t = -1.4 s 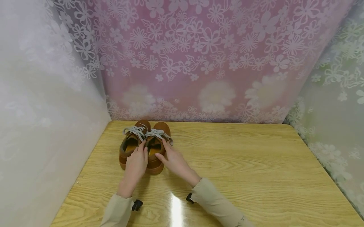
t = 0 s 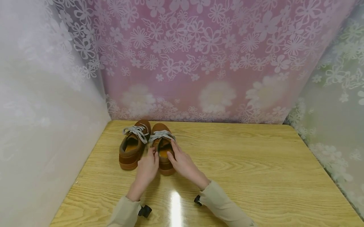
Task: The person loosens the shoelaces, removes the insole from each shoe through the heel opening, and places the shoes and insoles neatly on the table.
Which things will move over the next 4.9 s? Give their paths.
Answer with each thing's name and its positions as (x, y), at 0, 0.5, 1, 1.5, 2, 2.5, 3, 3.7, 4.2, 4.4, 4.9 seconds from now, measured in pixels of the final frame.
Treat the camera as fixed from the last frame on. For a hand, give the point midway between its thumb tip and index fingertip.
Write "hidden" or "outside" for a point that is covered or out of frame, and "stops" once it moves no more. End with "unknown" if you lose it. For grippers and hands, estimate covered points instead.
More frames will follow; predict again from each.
brown shoe with grey laces: (164, 148) (170, 149) (172, 149) (172, 148) (175, 148) (180, 151) (184, 155) (184, 155) (188, 157) (191, 157) (197, 161)
left hand: (160, 150) (172, 155) (164, 144) (164, 140) (169, 144) (175, 147) (179, 155) (176, 150) (180, 153) (183, 154) (187, 158)
right hand: (173, 145) (183, 145) (181, 147) (183, 150) (190, 149) (199, 151) (204, 153) (197, 150) (202, 151) (205, 152) (210, 154)

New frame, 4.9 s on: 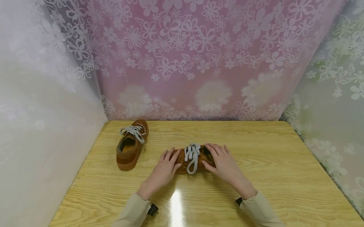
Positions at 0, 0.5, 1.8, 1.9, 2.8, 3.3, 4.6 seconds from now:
left hand: (184, 156) (191, 153) stops
right hand: (207, 153) (206, 151) (198, 156) (199, 155) (204, 148) (202, 149) (216, 140)

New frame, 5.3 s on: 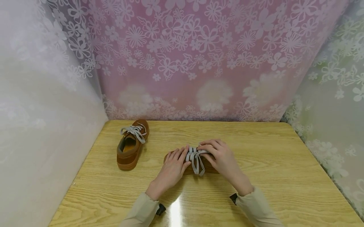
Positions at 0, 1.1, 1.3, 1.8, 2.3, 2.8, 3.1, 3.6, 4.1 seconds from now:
right hand: (203, 151) (207, 146) (203, 152) (209, 147) (217, 143) (219, 141) (208, 144) (206, 149) (215, 132)

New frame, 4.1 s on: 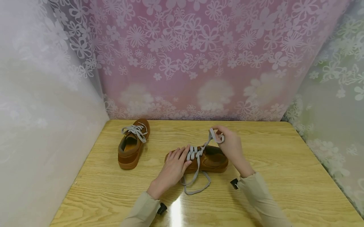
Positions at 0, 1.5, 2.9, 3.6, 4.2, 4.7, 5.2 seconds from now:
right hand: (216, 131) (205, 147) (208, 143) (214, 136) (217, 132) (209, 141) (217, 135)

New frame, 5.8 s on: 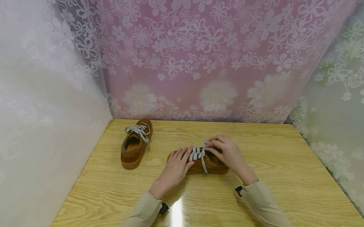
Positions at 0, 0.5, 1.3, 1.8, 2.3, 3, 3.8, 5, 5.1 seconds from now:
right hand: (211, 148) (210, 147) (226, 120) (212, 147) (211, 134) (214, 141) stops

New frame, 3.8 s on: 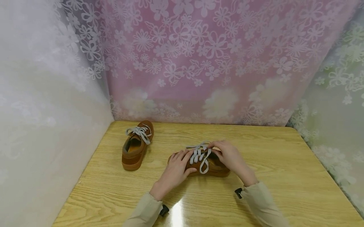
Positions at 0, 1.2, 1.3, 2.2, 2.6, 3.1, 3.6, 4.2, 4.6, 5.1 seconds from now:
right hand: (213, 148) (211, 150) (212, 148) (211, 151) (212, 150) (207, 153) (206, 166) (208, 169) (214, 155) (216, 158)

